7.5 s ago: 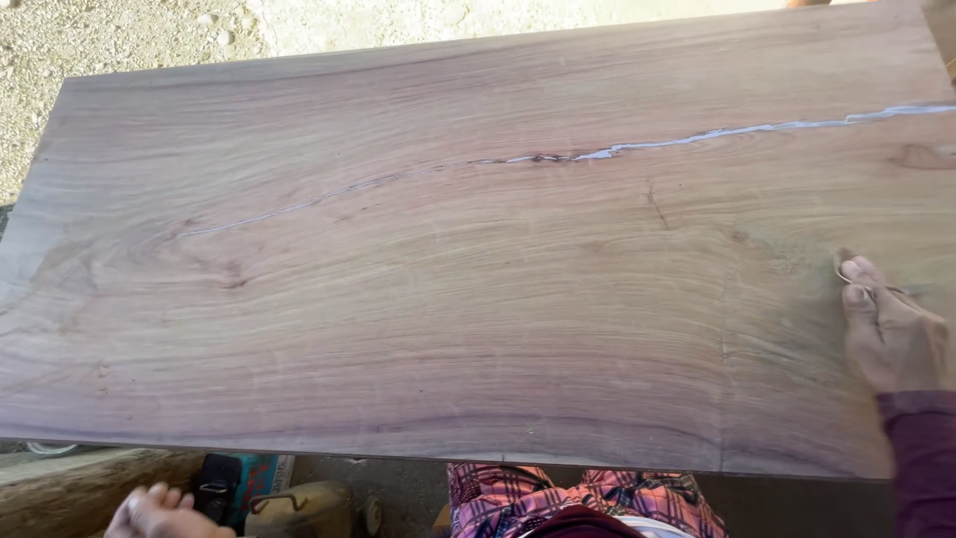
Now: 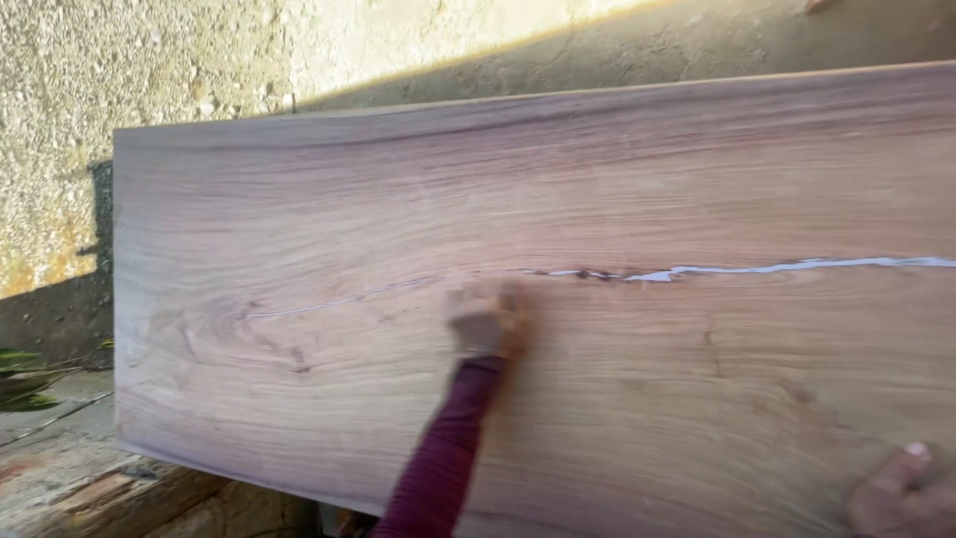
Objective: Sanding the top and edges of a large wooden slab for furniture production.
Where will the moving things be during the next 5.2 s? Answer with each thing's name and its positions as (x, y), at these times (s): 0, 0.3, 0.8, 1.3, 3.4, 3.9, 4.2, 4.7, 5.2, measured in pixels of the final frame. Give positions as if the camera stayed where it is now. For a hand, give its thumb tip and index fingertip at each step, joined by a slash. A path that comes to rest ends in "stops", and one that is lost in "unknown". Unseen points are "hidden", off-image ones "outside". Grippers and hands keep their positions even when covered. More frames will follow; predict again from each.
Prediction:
folded reddish-brown sandpaper: hidden hidden (767, 331) hidden (628, 366) (735, 470) (922, 522) (630, 362) (548, 344)
left hand: (525, 287)/(513, 304) (550, 294)/(546, 295) (830, 292)/(798, 300) (564, 254)/(550, 284) (623, 300)/(616, 311) (718, 395)/(726, 417) (890, 434)/(894, 452) (597, 299)/(602, 313) (494, 304)/(514, 319)
right hand: (908, 457)/(947, 461) (894, 447)/outside outside outside unknown

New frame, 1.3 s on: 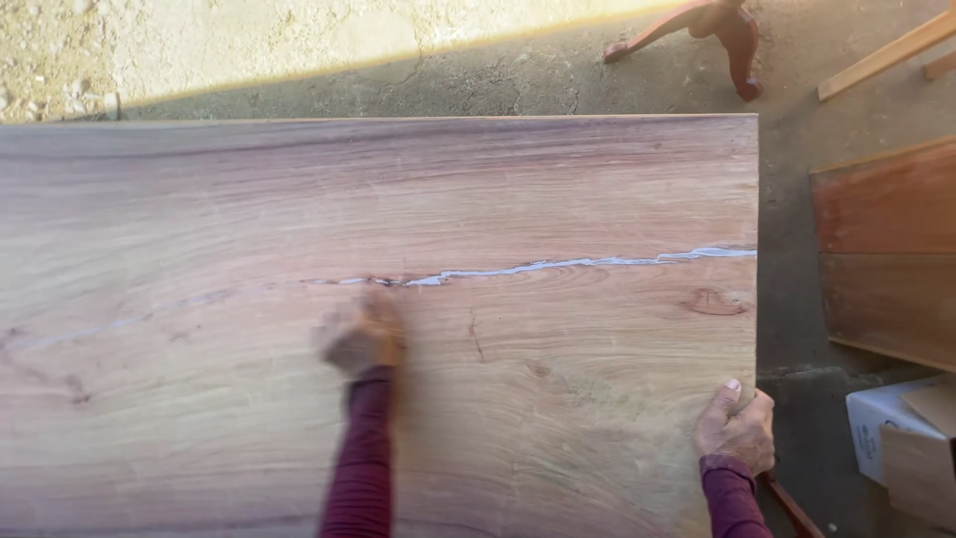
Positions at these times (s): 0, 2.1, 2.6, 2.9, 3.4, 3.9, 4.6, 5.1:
folded reddish-brown sandpaper: hidden (427, 394) (506, 484) (623, 514) (426, 391) (356, 375) (636, 347) (563, 328)
left hand: (372, 291)/(362, 319) (416, 335)/(417, 344) (487, 418)/(499, 437) (600, 444)/(605, 458) (393, 333)/(404, 346) (300, 337)/(324, 351) (588, 293)/(592, 305) (514, 269)/(528, 289)

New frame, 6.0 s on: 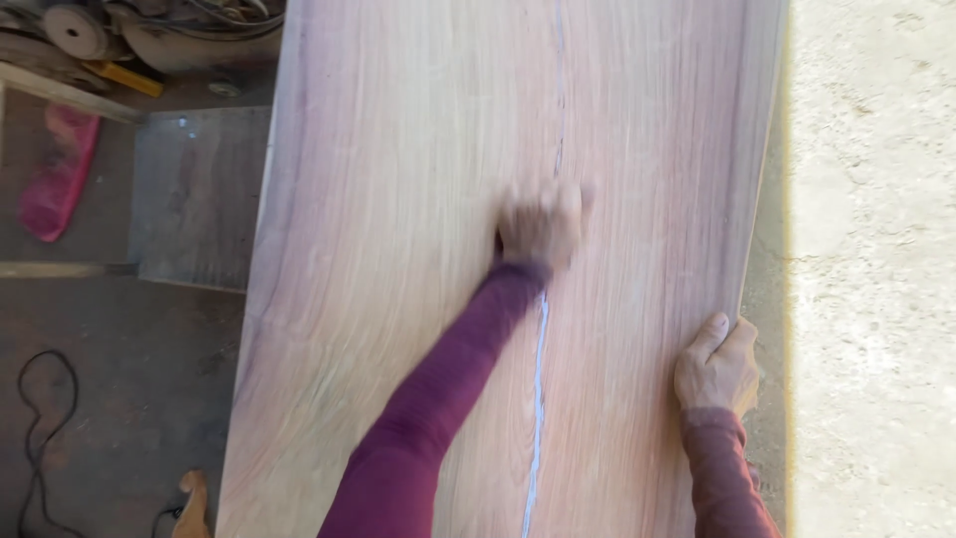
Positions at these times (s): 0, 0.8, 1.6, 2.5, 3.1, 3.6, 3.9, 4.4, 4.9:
folded reddish-brown sandpaper: (523, 235) (530, 535) (575, 509) (607, 330) (610, 391) outside (637, 337) (584, 445) outside
left hand: (589, 184)/(565, 209) (602, 505)/(573, 512) (649, 491)/(617, 493) (686, 302)/(653, 323) (698, 364)/(659, 379) outside (713, 305)/(676, 320) (662, 430)/(639, 426) (628, 511)/(594, 515)
right hand: (717, 317)/(725, 322) (672, 528)/(683, 512) (684, 524)/(673, 519) (683, 519)/(672, 515) (683, 517)/(669, 512) (686, 527)/(669, 509) (688, 520)/(668, 509) (682, 520)/(665, 509) (683, 534)/(666, 521)

